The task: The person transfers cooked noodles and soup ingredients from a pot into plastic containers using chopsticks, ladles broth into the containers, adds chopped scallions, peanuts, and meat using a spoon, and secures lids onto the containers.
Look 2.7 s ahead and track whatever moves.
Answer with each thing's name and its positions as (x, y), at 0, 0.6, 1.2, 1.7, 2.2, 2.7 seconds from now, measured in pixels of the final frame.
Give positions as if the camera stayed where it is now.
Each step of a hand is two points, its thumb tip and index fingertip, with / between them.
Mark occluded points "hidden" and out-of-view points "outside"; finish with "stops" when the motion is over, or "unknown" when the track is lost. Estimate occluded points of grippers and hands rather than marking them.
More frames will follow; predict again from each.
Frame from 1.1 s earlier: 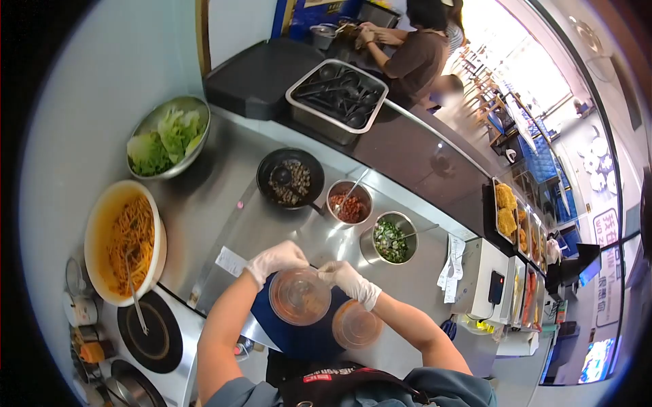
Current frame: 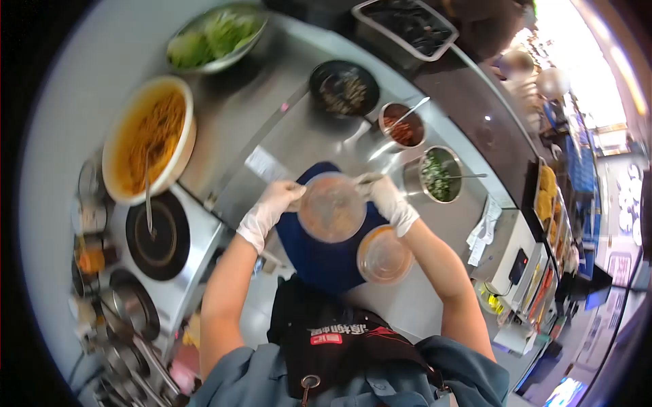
left hand: (305, 190)/(305, 196) (302, 214)/(305, 218) (314, 229)/(316, 229) (311, 230)/(312, 229) (301, 209)/(305, 209) (339, 236)/(340, 234)
right hand: (359, 189)/(356, 187) (346, 236)/(312, 184) (345, 234)/(303, 190) (347, 234)/(298, 198) (347, 236)/(300, 198) (369, 211)/(367, 207)

